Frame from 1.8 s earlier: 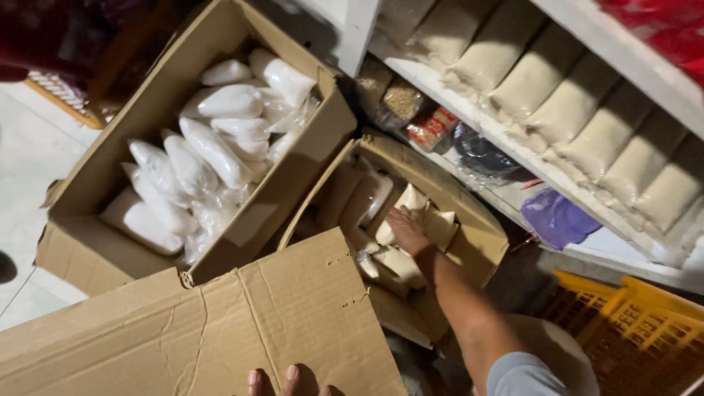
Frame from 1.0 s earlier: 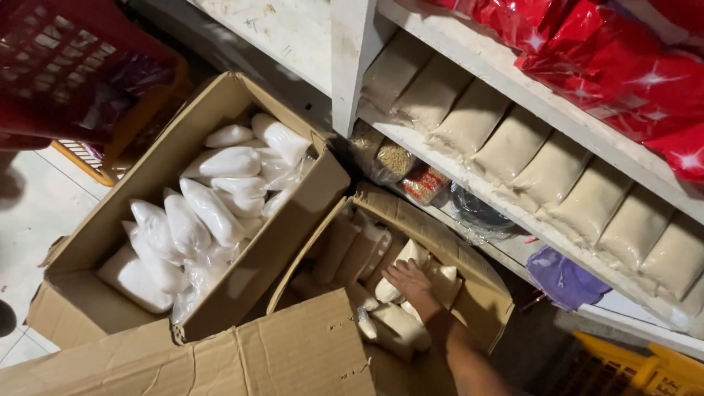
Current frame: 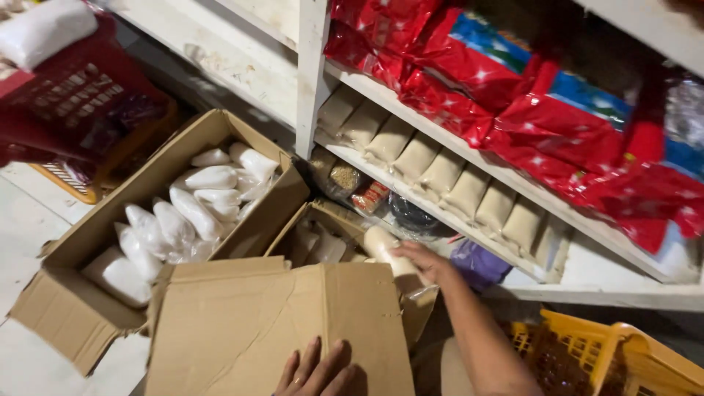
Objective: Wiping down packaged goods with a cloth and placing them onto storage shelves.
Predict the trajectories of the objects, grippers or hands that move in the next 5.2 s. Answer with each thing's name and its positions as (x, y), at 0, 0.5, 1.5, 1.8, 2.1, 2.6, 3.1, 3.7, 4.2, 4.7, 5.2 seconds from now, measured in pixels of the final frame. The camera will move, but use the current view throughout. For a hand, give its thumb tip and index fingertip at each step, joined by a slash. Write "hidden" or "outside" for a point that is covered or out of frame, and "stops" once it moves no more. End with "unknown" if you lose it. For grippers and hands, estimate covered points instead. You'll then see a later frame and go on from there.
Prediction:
clear bag of beige sugar: (393, 260) (517, 344) outside outside outside outside outside outside outside outside outside
flattened cardboard sheet: (275, 330) (336, 386) (352, 357) stops
left hand: (348, 382)/(345, 363) outside/(431, 380) outside/(454, 353) outside/(470, 393) outside outside/(467, 391) outside outside outside outside/(468, 391) outside/(460, 390)
right hand: (392, 255)/(393, 247) (500, 267)/(474, 262) outside/(470, 352) (494, 384)/(484, 345) (483, 377)/(483, 345) (490, 365)/(489, 329) (503, 370)/(492, 332) (497, 356)/(485, 342) (544, 342)/(517, 338) (538, 332)/(515, 334) (493, 383)/(481, 353)

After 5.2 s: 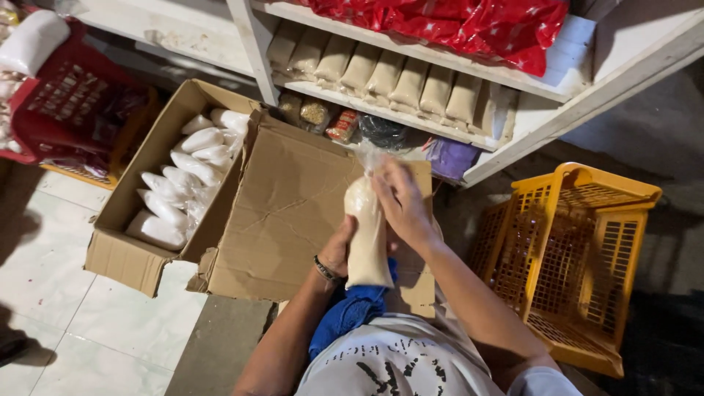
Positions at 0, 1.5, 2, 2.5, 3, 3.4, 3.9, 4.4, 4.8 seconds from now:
clear bag of beige sugar: (366, 231) (348, 223) (354, 236) (353, 228) (348, 213) (341, 232) (349, 233) (347, 215) (350, 241)
blue cloth: (352, 311) (334, 209) (336, 178) (365, 182) (323, 259) (364, 185) (351, 188) (315, 255) (338, 162)
left hand: (349, 221)/(382, 213) (327, 206)/(355, 201) (325, 201)/(363, 202) (334, 203)/(366, 202) (325, 201)/(363, 211) (319, 202)/(356, 211) (322, 200)/(349, 188) (320, 200)/(365, 199) (333, 204)/(370, 208)
right hand: (377, 177)/(373, 168) (346, 228)/(340, 213) (352, 188)/(345, 182) (378, 176)/(380, 162) (346, 268)/(329, 267) (369, 186)/(372, 173) (348, 215)/(357, 188) (341, 273)/(324, 269) (348, 183)/(340, 174)

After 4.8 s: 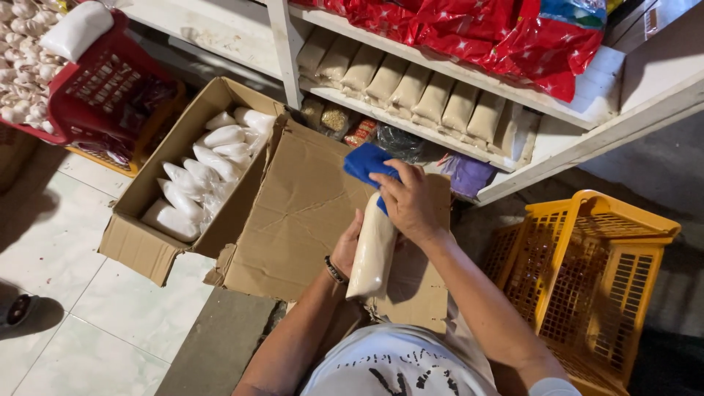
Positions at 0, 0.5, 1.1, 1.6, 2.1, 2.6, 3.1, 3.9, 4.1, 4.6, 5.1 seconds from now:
clear bag of beige sugar: (372, 247) (365, 223) (367, 233) (375, 236) (368, 215) (366, 240) (361, 213) (357, 240) (349, 245) (339, 232) (370, 249)
blue cloth: (371, 169) (331, 272) (394, 218) (406, 231) (356, 250) (385, 173) (356, 249) (383, 164) (361, 189) (403, 289) (442, 301)
left hand: (358, 209)/(395, 217) (338, 203)/(383, 201) (358, 215)/(380, 215) (362, 208)/(388, 209) (368, 221)/(392, 235) (351, 209)/(384, 224) (334, 203)/(372, 211) (330, 209)/(376, 207) (328, 208)/(369, 203) (309, 207)/(357, 195) (348, 213)/(398, 215)
right hand: (377, 191)/(370, 181) (356, 294)/(338, 288) (401, 208)/(405, 196) (412, 220)/(410, 204) (369, 274)/(359, 268) (386, 194)/(385, 180) (367, 274)/(357, 265) (387, 182)/(382, 168) (369, 217)/(366, 201) (423, 298)/(409, 288) (410, 203)/(388, 196)

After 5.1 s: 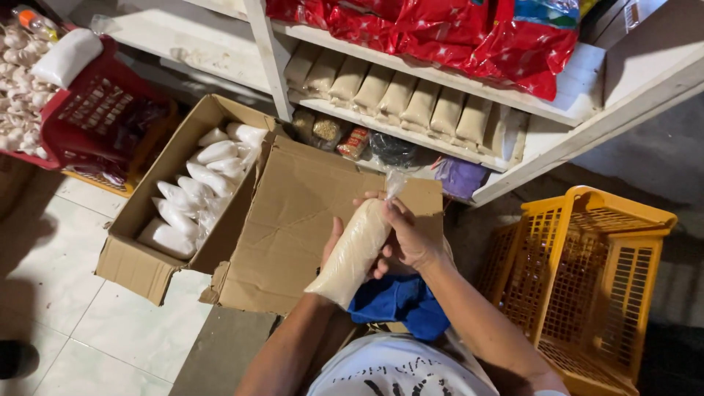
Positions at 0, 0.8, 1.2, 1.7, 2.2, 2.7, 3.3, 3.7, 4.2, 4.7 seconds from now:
clear bag of beige sugar: (354, 252) (397, 231) (408, 232) (401, 233) (405, 229) (400, 235) (387, 238) (396, 231) (407, 220) (404, 216)
left hand: (330, 218)/(379, 216) (392, 270)/(401, 239) (395, 284)/(405, 242) (392, 289)/(405, 254) (392, 278)/(401, 240) (390, 271)/(398, 241) (390, 256)/(392, 232) (395, 270)/(397, 236) (388, 260)/(397, 235) (388, 251)/(392, 227)
right hand: (388, 204)/(368, 198) (421, 177)/(402, 186) (444, 166)/(426, 175) (422, 185)/(408, 195) (450, 166)/(430, 169) (412, 188)/(414, 181) (385, 207)/(398, 187) (395, 203)/(412, 180) (420, 192)/(433, 171) (418, 192)/(434, 172)

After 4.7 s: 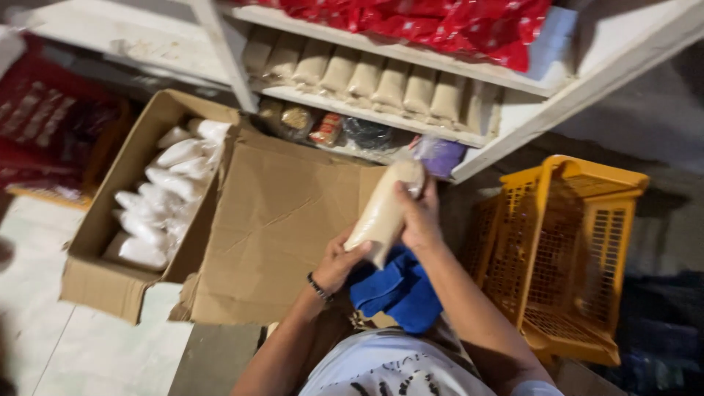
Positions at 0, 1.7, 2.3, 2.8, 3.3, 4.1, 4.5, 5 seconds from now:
clear bag of beige sugar: (384, 211) (461, 119) (455, 108) (455, 101) (471, 94) stops
blue cloth: (396, 289) (392, 286) (390, 291) (393, 286) (405, 251) (352, 262) (295, 244) (283, 253)
flattened cardboard sheet: (299, 234) (290, 210) (289, 215) (296, 215) (310, 191) (280, 248) (280, 251) (285, 240)
left hand: (370, 247)/(373, 221) (372, 283)/(376, 282) (358, 286)/(364, 282) (364, 272)/(374, 270) (388, 271)/(386, 233) (319, 260)/(307, 228) (275, 253)/(267, 235) (321, 274)/(293, 233)
right hand: (397, 185)/(413, 162) (465, 105)/(480, 104) (454, 96)/(464, 94) (445, 112)/(463, 98) (405, 138)/(407, 141) (367, 219)/(375, 209) (365, 227)/(369, 217) (359, 225)/(361, 216)

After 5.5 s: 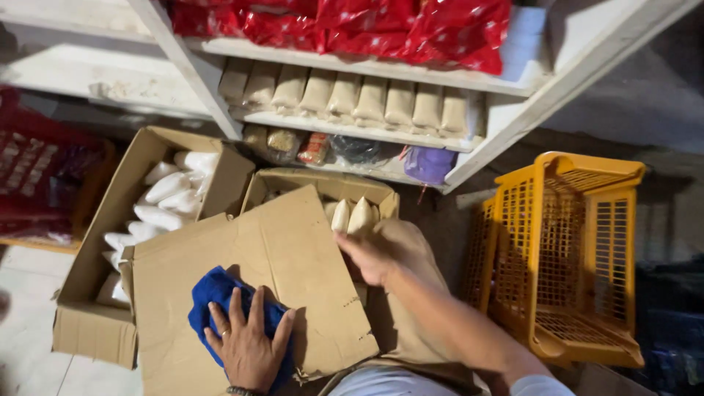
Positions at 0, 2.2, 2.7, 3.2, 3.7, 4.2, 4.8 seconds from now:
clear bag of beige sugar: hidden (343, 229) (354, 226) (353, 217) (378, 166) (382, 195) (361, 269)
blue cloth: (233, 321) hidden hidden (235, 269) (268, 303) (321, 311) (309, 318)
flattened cardboard sheet: (248, 297) hidden hidden (260, 251) (270, 297) (286, 298) (285, 290)
right hand: (336, 238)/(338, 232) (363, 188)/(359, 194) (353, 175)/(348, 181) (352, 156)/(346, 162) (390, 185)/(390, 181) (397, 217)/(386, 200) (379, 287)/(355, 280)

